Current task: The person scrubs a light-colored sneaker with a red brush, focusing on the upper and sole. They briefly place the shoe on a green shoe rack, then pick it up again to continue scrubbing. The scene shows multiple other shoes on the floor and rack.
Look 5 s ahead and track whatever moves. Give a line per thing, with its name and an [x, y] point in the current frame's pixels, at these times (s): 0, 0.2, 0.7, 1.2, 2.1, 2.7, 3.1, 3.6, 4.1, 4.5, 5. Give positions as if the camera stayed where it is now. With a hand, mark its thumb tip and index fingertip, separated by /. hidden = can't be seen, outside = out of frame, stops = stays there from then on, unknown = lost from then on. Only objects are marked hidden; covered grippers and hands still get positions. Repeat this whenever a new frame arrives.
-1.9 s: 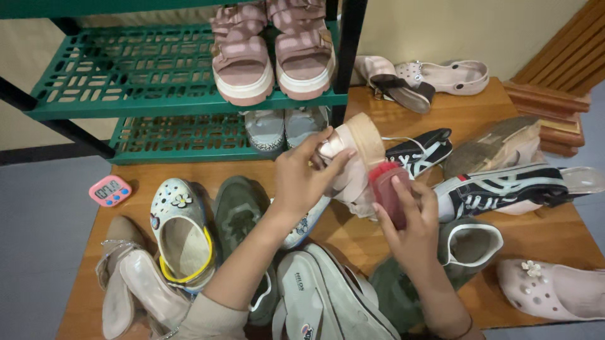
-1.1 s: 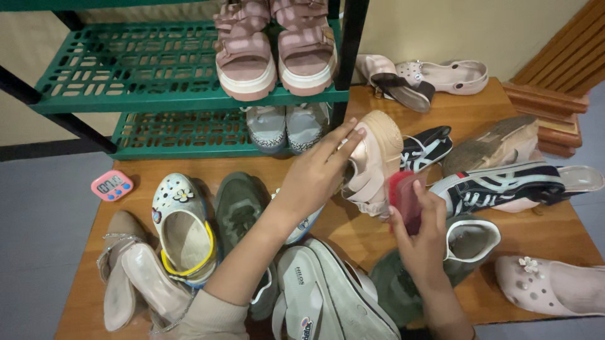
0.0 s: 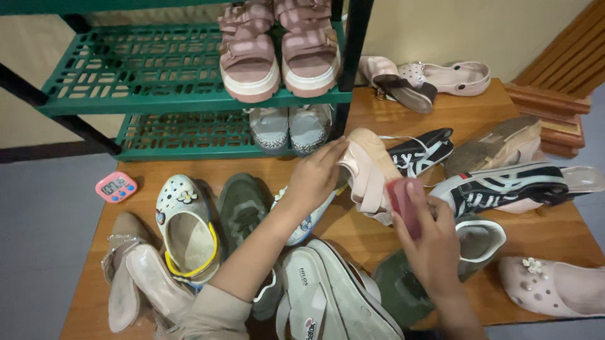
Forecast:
pale pink strap sneaker: [371, 175] [378, 179] [381, 174] [386, 180] [378, 176] [375, 174] [371, 175] [374, 172] [377, 173] [382, 184] [336, 195]
red scrub brush: [405, 206] [423, 226] [414, 198] [442, 221] [414, 207] [406, 202] [401, 180] [406, 200] [408, 213] [435, 217] [429, 213]
left hand: [334, 165]/[346, 141] [333, 167]/[345, 141] [370, 189]/[367, 149] [367, 192]/[361, 145] [363, 195]/[356, 151] [364, 195]/[358, 149] [362, 195]/[356, 152] [363, 193]/[357, 150] [349, 193]/[357, 154] [335, 174]/[352, 154] [277, 141]/[278, 128]
right hand: [396, 218]/[411, 185] [411, 238]/[427, 206] [403, 210]/[417, 174] [433, 232]/[444, 197] [405, 216]/[417, 182] [397, 207]/[413, 176] [389, 189]/[404, 157] [397, 208]/[413, 173] [400, 226]/[415, 187] [429, 217]/[450, 189] [421, 214]/[443, 187]

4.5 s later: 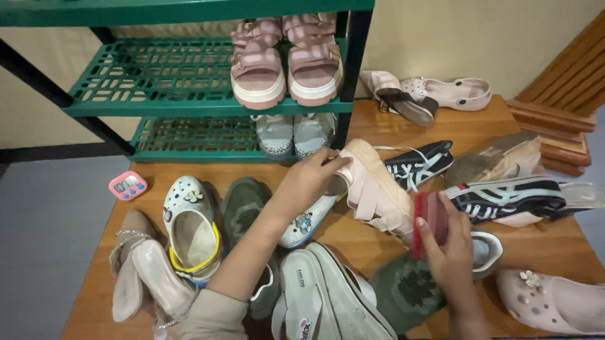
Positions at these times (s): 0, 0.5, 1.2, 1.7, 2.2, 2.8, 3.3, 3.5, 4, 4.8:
pale pink strap sneaker: [376, 189] [329, 198] [258, 198] [260, 190] [235, 163] [217, 152] [206, 137] stops
red scrub brush: [428, 222] [423, 219] [327, 236] [337, 233] [343, 232] [339, 234] [340, 234] [337, 234] stops
left hand: [330, 179]/[347, 160] [274, 147]/[275, 134] [220, 161]/[197, 147] [213, 152]/[207, 158] [208, 133]/[192, 133] [233, 211]/[238, 195] [219, 177]/[210, 165] [206, 166]/[206, 157] [196, 163]/[200, 149] [199, 164]/[201, 149]
right hand: [422, 222]/[442, 195] [416, 220]/[436, 194] [332, 248]/[331, 215] [340, 236]/[337, 212] [344, 231]/[342, 211] [343, 235]/[341, 213] [342, 235]/[341, 212] [341, 236]/[340, 212] [339, 241]/[340, 218] [340, 244]/[338, 219]

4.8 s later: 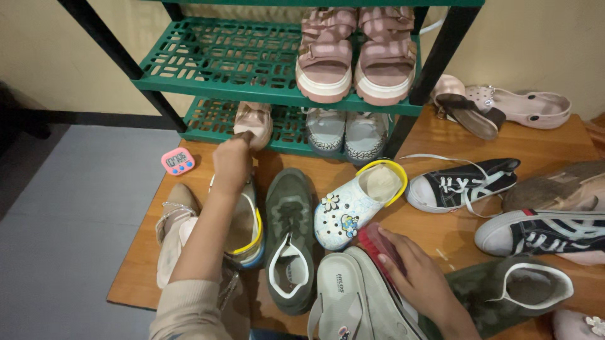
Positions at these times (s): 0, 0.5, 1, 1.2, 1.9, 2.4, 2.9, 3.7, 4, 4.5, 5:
pale pink strap sneaker: [560, 189] [560, 189] [560, 189] [560, 189] [560, 189] [560, 189] [584, 185] [535, 149] [504, 158] [418, 211] [423, 283]
red scrub brush: [379, 249] [381, 251] [380, 248] [382, 251] [388, 251] hidden hidden hidden [402, 255] [426, 281] [491, 247]
left hand: [247, 152]/[252, 137] [245, 156]/[248, 146] [256, 147]/[253, 136] [285, 185]/[284, 164] [369, 274]/[359, 220] [502, 223]/[529, 213] [595, 207]/[595, 193] [566, 197]/[561, 136] [521, 189]/[496, 120] [419, 229]/[406, 174] [428, 301]/[441, 251]
right hand: [384, 258]/[384, 231] [384, 259]/[385, 232] [383, 261]/[386, 233] [384, 262]/[385, 233] [389, 265]/[393, 234] [400, 259]/[411, 235] [396, 278]/[396, 253] [394, 290]/[394, 265] [400, 274]/[415, 240] [431, 302]/[444, 268] [489, 254]/[510, 239]

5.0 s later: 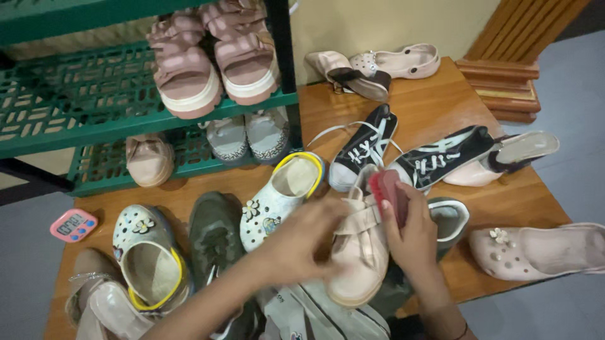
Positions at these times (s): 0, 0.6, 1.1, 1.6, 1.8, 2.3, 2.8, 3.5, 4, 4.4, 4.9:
pale pink strap sneaker: [360, 244] [339, 206] [329, 200] [332, 198] [331, 200] [332, 199] [331, 200] [332, 200] [332, 199] [329, 203] [328, 202]
red scrub brush: [389, 196] [408, 200] [352, 231] [368, 221] [358, 226] [369, 220] [355, 221] [362, 221] [362, 221] [356, 221] [364, 219]
left hand: [340, 266]/[343, 215] [291, 257]/[303, 216] [280, 252]/[291, 221] [278, 247]/[290, 217] [278, 246]/[289, 216] [281, 248]/[292, 221] stops
right hand: [387, 203]/[402, 184] [408, 207]/[424, 187] [344, 243]/[353, 215] [361, 234]/[369, 205] [353, 241]/[359, 212] [364, 231]/[372, 204] [350, 238]/[356, 208] [356, 235]/[365, 207] [356, 234]/[364, 206] [349, 235]/[357, 205] [355, 232]/[363, 201]

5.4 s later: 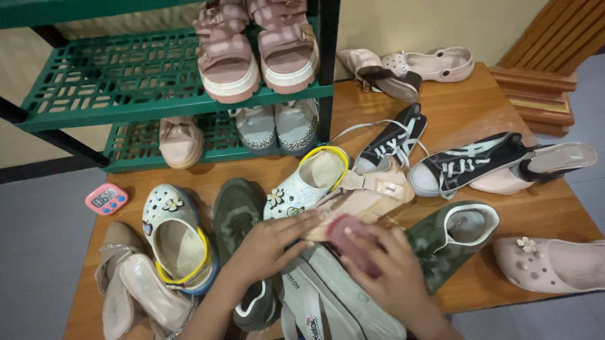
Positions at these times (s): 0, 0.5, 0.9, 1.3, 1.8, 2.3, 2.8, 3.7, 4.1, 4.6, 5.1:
red scrub brush: [354, 244] [336, 252] [399, 225] [354, 247] [398, 224] [362, 241] [430, 204] [421, 197] [380, 230] [381, 231] [352, 247]
right hand: [348, 262]/[351, 232] [337, 272]/[336, 241] [387, 237]/[395, 206] [346, 262]/[350, 232] [387, 234]/[400, 206] [354, 255]/[362, 227] [427, 201]/[444, 179] [420, 187]/[427, 173] [374, 242]/[385, 212] [371, 246]/[383, 214] [346, 268]/[351, 235]

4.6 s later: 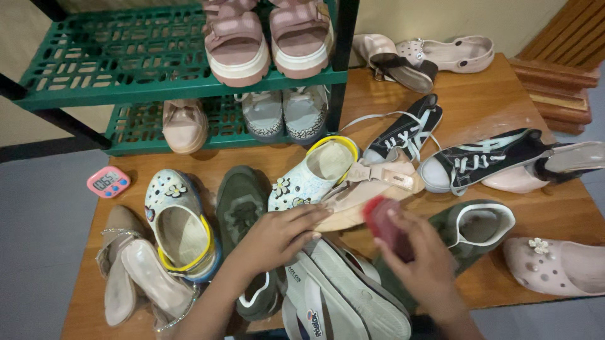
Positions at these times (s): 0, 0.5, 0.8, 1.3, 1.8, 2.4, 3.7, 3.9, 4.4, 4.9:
red scrub brush: [389, 227] [359, 241] [398, 231] [357, 238] [332, 245] [393, 229] [380, 235] [401, 226] [333, 243] [392, 230]
right hand: [378, 241]/[391, 209] [352, 263]/[358, 229] [384, 246]/[395, 208] [350, 257]/[352, 219] [332, 270]/[323, 236] [381, 245]/[392, 209] [372, 251]/[382, 218] [390, 237]/[405, 205] [327, 265]/[327, 233] [382, 247]/[391, 212]

